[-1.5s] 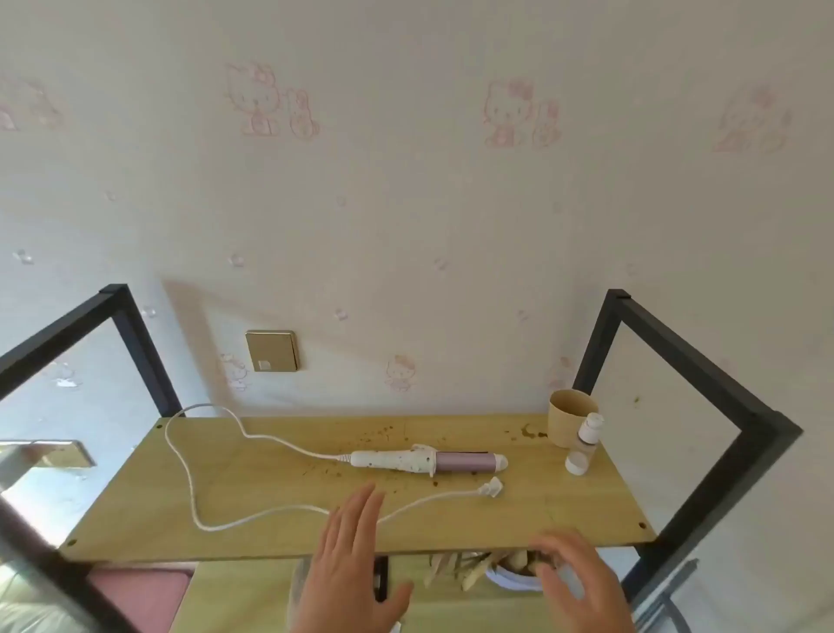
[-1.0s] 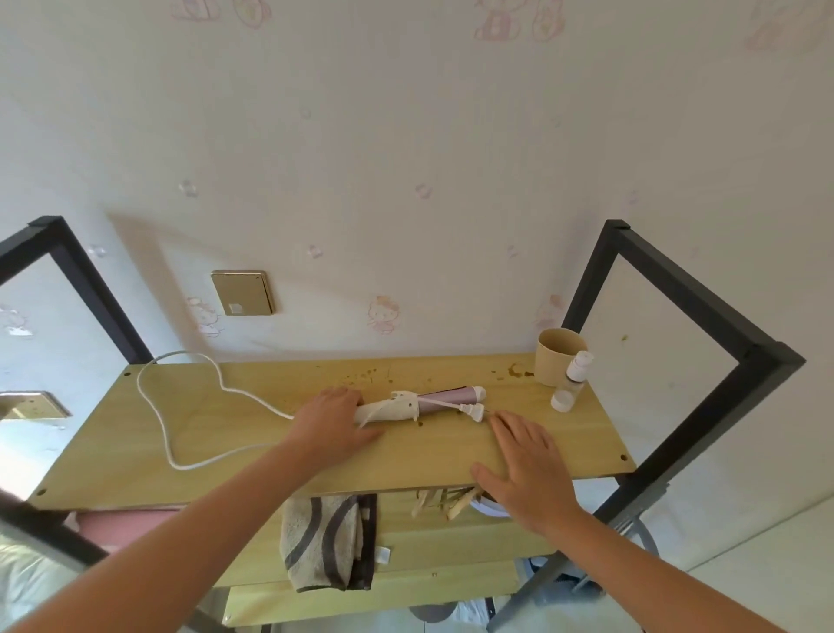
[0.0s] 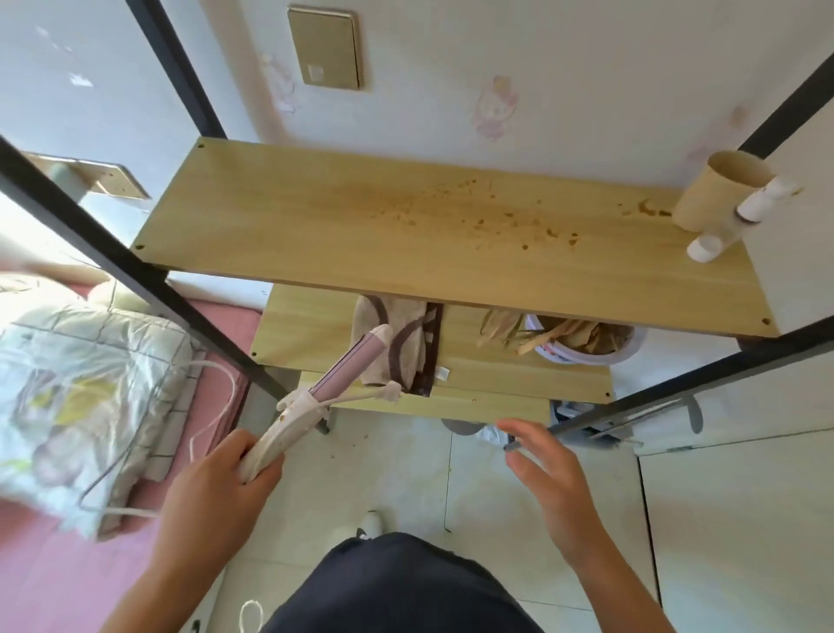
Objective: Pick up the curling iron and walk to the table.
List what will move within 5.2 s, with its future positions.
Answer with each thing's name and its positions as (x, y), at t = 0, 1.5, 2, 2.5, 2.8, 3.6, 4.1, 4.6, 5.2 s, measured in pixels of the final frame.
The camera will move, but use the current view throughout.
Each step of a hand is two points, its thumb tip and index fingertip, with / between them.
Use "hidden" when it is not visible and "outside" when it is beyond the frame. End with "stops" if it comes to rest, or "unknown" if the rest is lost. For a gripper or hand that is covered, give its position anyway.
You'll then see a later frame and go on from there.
white and purple curling iron: (306, 406) outside outside hidden hidden hidden hidden hidden hidden
left hand: (276, 463)/(255, 473) outside outside unknown
right hand: (507, 455)/(493, 424) outside outside outside unknown

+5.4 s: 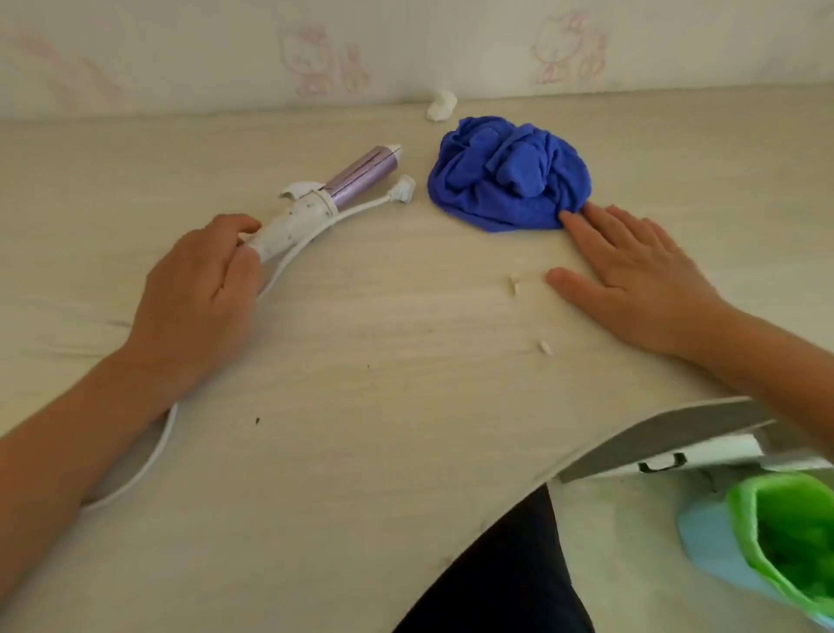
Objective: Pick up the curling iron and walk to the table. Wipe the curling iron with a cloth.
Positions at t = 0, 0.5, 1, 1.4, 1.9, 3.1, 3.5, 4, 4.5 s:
white and purple curling iron: (314, 209) (295, 222) (299, 205) (311, 154) (347, 32) (337, 32) (341, 38) (333, 33) (338, 51)
blue cloth: (508, 175) (508, 175) (479, 182) (492, 195) (457, 173) (413, 160) (413, 154) (403, 165) (406, 166)
left hand: (251, 258)/(262, 237) (249, 286)/(235, 274) (254, 237)/(246, 281) (265, 197)/(267, 247) (324, 120)/(325, 163) (331, 137)/(358, 112) (323, 145)/(353, 106) (316, 149)/(341, 113) (311, 148)/(340, 127)
right hand: (553, 272)/(564, 213) (569, 272)/(577, 222) (492, 159)/(483, 129) (462, 158)/(474, 157) (425, 45)/(435, 20) (355, 58)/(327, 28) (360, 38)/(334, 2) (343, 73)/(312, 47) (350, 72)/(317, 37)

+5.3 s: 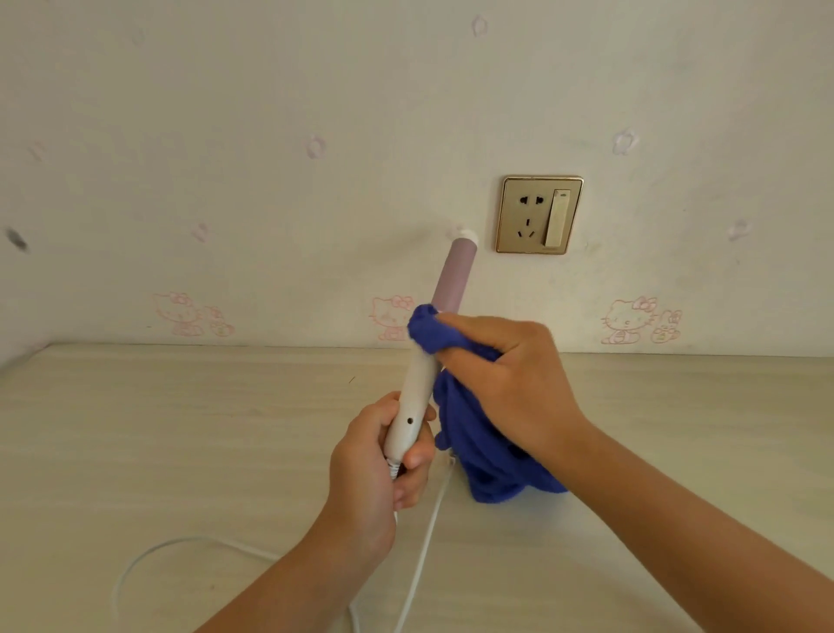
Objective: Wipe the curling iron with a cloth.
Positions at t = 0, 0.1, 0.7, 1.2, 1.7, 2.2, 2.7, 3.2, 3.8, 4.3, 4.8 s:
white and purple curling iron: (430, 346) (431, 343) (418, 325) (410, 323) (409, 315) (427, 334) (418, 329) (391, 325) (418, 331) (413, 333) (403, 333)
blue cloth: (480, 426) (485, 420) (453, 461) (450, 464) (473, 461) (475, 445) (472, 450) (465, 474) (476, 425) (473, 426) (463, 437)
left hand: (396, 403)/(426, 429) (393, 400)/(430, 419) (380, 390)/(398, 428) (374, 383)/(384, 426) (387, 371)/(405, 415) (400, 374)/(419, 418) (385, 367)/(417, 421) (340, 348)/(407, 382) (384, 358)/(435, 398) (384, 366)/(409, 399) (389, 359)/(423, 382)
right hand: (450, 345)/(424, 320) (461, 337)/(435, 310) (416, 403)/(375, 381) (411, 415)/(365, 390) (423, 393)/(385, 367) (435, 368)/(404, 341) (429, 376)/(394, 348) (404, 417)/(366, 396) (451, 342)/(424, 307) (446, 341)/(419, 308) (430, 363)/(398, 336)

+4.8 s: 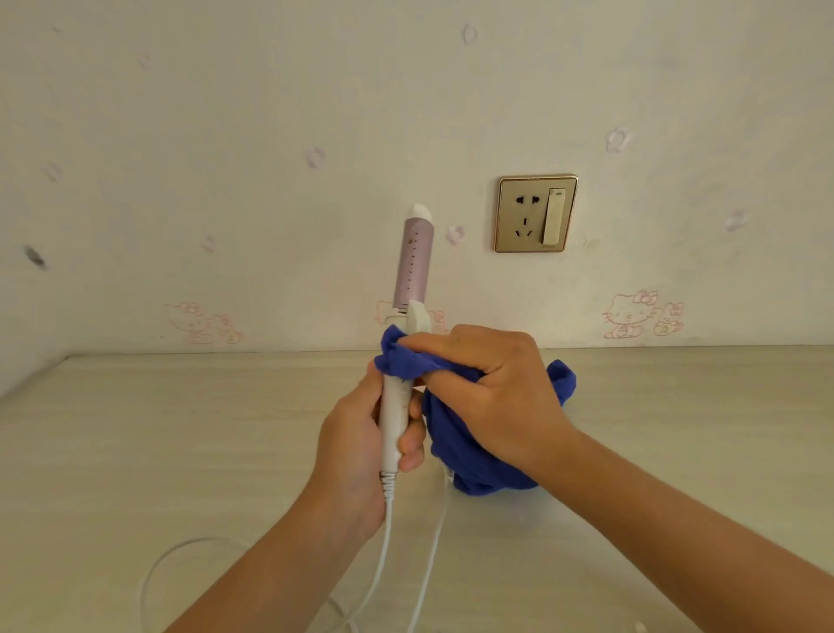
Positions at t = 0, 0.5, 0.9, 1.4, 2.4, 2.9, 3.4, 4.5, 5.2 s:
white and purple curling iron: (405, 334) (396, 338) (391, 337) (421, 346) (405, 345) (403, 344) (395, 344) (391, 367) (364, 367)
blue cloth: (467, 433) (467, 438) (463, 444) (464, 445) (469, 445) (463, 453) (462, 465) (463, 453) (490, 444)
left hand: (393, 359)/(426, 381) (385, 353)/(420, 383) (372, 346)/(421, 379) (412, 382)/(425, 418) (371, 339)/(441, 374) (396, 365)/(435, 370) (365, 333)/(425, 369) (385, 361)/(423, 369) (366, 362)/(381, 363)
right hand: (432, 363)/(400, 337) (441, 362)/(405, 335) (432, 372)/(395, 351) (431, 366)/(398, 337) (437, 376)/(401, 355) (427, 385)/(391, 363) (414, 400)/(371, 372) (426, 373)/(390, 344) (391, 442)/(351, 414)

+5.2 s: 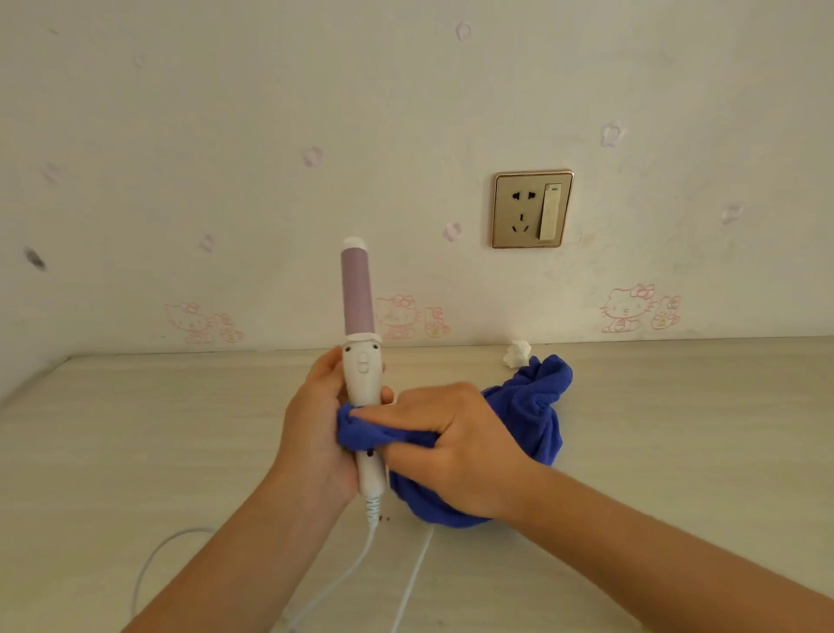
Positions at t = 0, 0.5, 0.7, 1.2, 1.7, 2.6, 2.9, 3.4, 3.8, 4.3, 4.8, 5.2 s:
white and purple curling iron: (364, 363) (353, 361) (393, 375) (381, 363) (363, 370) (377, 368) (407, 384) (406, 389) (421, 390) (407, 398) (398, 399) (407, 401)
blue cloth: (489, 437) (491, 437) (465, 433) (458, 443) (479, 444) (460, 448) (462, 431) (481, 441) (499, 424) (496, 434) (481, 446) (493, 436)
left hand: (365, 358)/(380, 359) (332, 327)/(402, 351) (366, 344)/(426, 347) (368, 333)/(421, 341) (343, 337)/(395, 350) (367, 336)/(418, 359) (406, 355)/(437, 391) (419, 366)/(427, 405) (450, 395)/(438, 405) (436, 406)/(439, 398) (428, 403)/(434, 398) (422, 387)/(430, 390)
right hand: (390, 436)/(351, 409) (393, 423)/(348, 402) (438, 352)/(409, 316) (426, 369)/(390, 344) (397, 422)/(355, 397) (430, 377)/(395, 353) (436, 356)/(403, 340) (424, 349)/(393, 341) (451, 326)/(424, 308) (439, 345)/(409, 324) (422, 363)/(391, 345) (438, 343)/(408, 325)

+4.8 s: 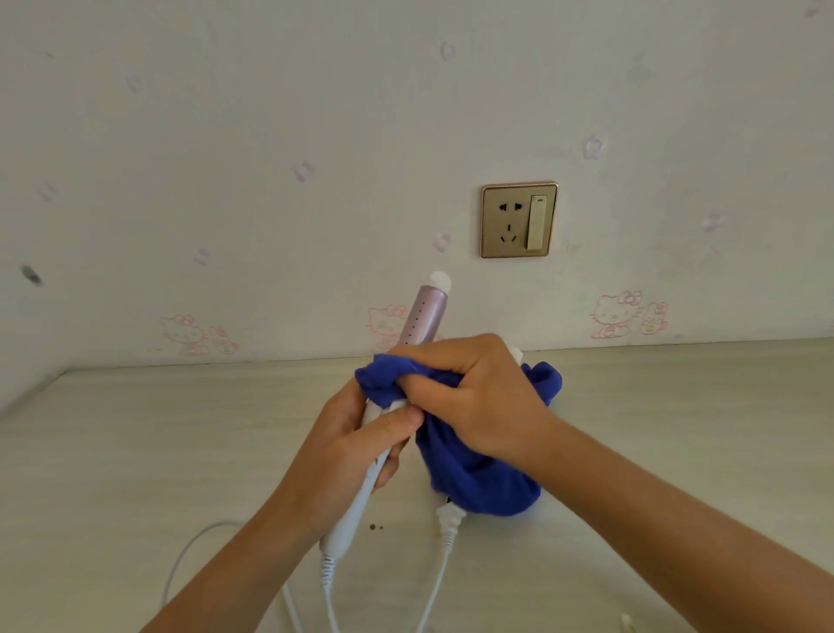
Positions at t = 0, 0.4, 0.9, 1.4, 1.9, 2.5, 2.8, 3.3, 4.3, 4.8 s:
white and purple curling iron: (387, 409) (396, 411) (393, 412) (391, 410) (395, 408) (394, 413) (407, 415) (407, 422) (405, 411) (405, 409)
blue cloth: (469, 454) (481, 443) (481, 451) (474, 455) (474, 454) (474, 454) (495, 416) (496, 413) stops
left hand: (417, 412)/(422, 407) (410, 397)/(420, 399) (435, 421)/(424, 392) (416, 436)/(410, 383) (386, 384)/(412, 429) (402, 379)/(412, 374) (387, 376)/(442, 417) (413, 391)/(438, 382) (424, 437)/(412, 376) (419, 436)/(419, 375)
right hand: (411, 373)/(381, 356) (427, 353)/(397, 336) (425, 365)/(396, 347) (418, 366)/(386, 348) (422, 361)/(391, 343) (417, 361)/(387, 344) (455, 317)/(430, 295) (461, 310)/(433, 300) (462, 302)/(441, 283) (464, 302)/(448, 276)

